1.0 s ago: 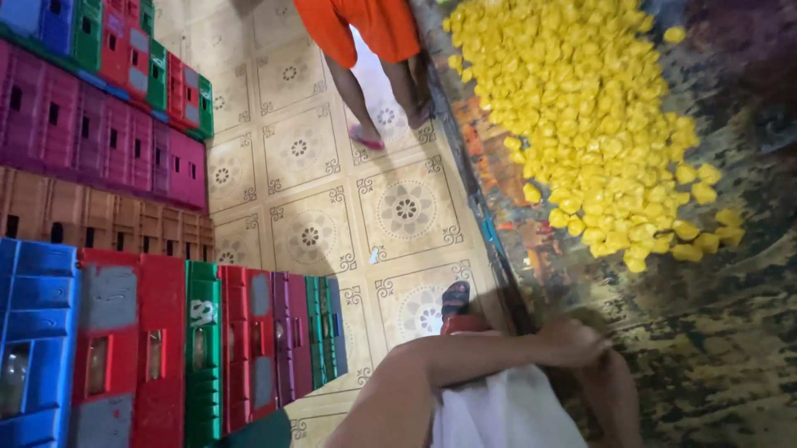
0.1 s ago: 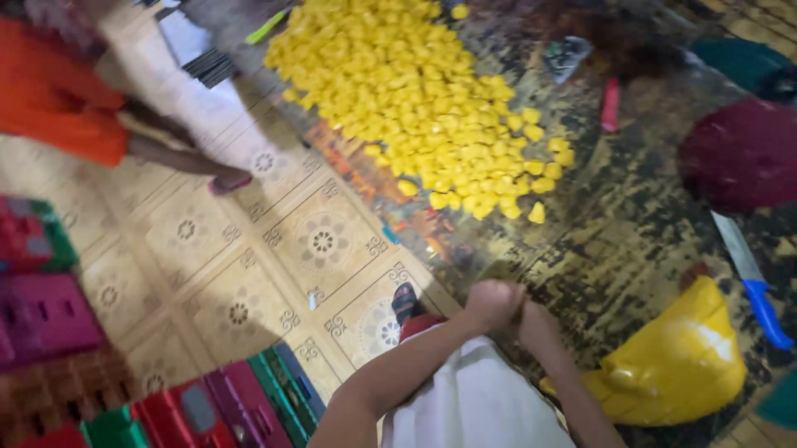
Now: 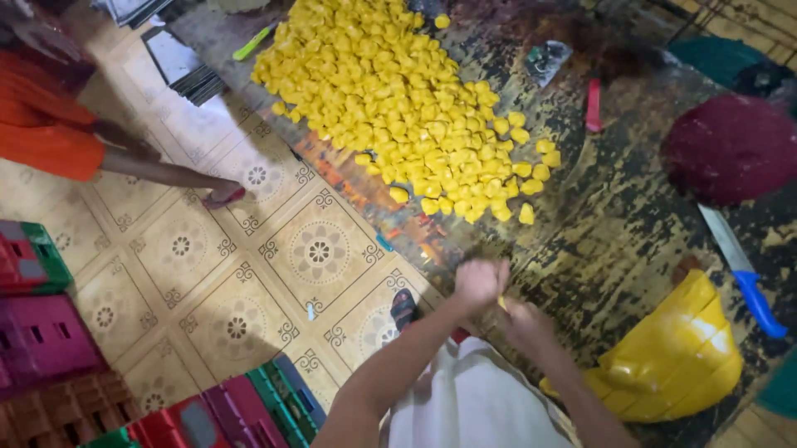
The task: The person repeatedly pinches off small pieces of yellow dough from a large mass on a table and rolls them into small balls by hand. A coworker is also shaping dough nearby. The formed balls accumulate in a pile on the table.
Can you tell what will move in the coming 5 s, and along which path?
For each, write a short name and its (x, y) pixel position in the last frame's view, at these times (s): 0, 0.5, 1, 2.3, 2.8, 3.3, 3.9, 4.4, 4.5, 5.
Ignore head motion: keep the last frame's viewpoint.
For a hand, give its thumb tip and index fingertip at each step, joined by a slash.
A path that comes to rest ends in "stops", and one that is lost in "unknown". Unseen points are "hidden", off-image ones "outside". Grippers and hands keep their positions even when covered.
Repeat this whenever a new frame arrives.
small strip of yellow dough: (503, 302) (517, 319) hidden hidden (517, 272) (509, 286) (509, 278) (508, 270) (500, 289) (495, 298)
left hand: (512, 266)/(496, 285) (514, 312)/(517, 308) (538, 307)/(522, 313) (500, 281)/(492, 301) (484, 223)/(482, 219) (496, 288)/(498, 278) (498, 279)/(489, 309) (487, 243)/(473, 206) (497, 275)/(499, 278) (485, 294)/(482, 300)
right hand: (498, 312)/(505, 315) (530, 337)/(528, 319) (523, 331)/(527, 333) (499, 303)/(503, 267) (508, 269)/(514, 268) (512, 301)/(518, 273) (499, 314)/(491, 295) (493, 272)/(500, 257) (488, 298)/(483, 271) (492, 303)/(497, 299)

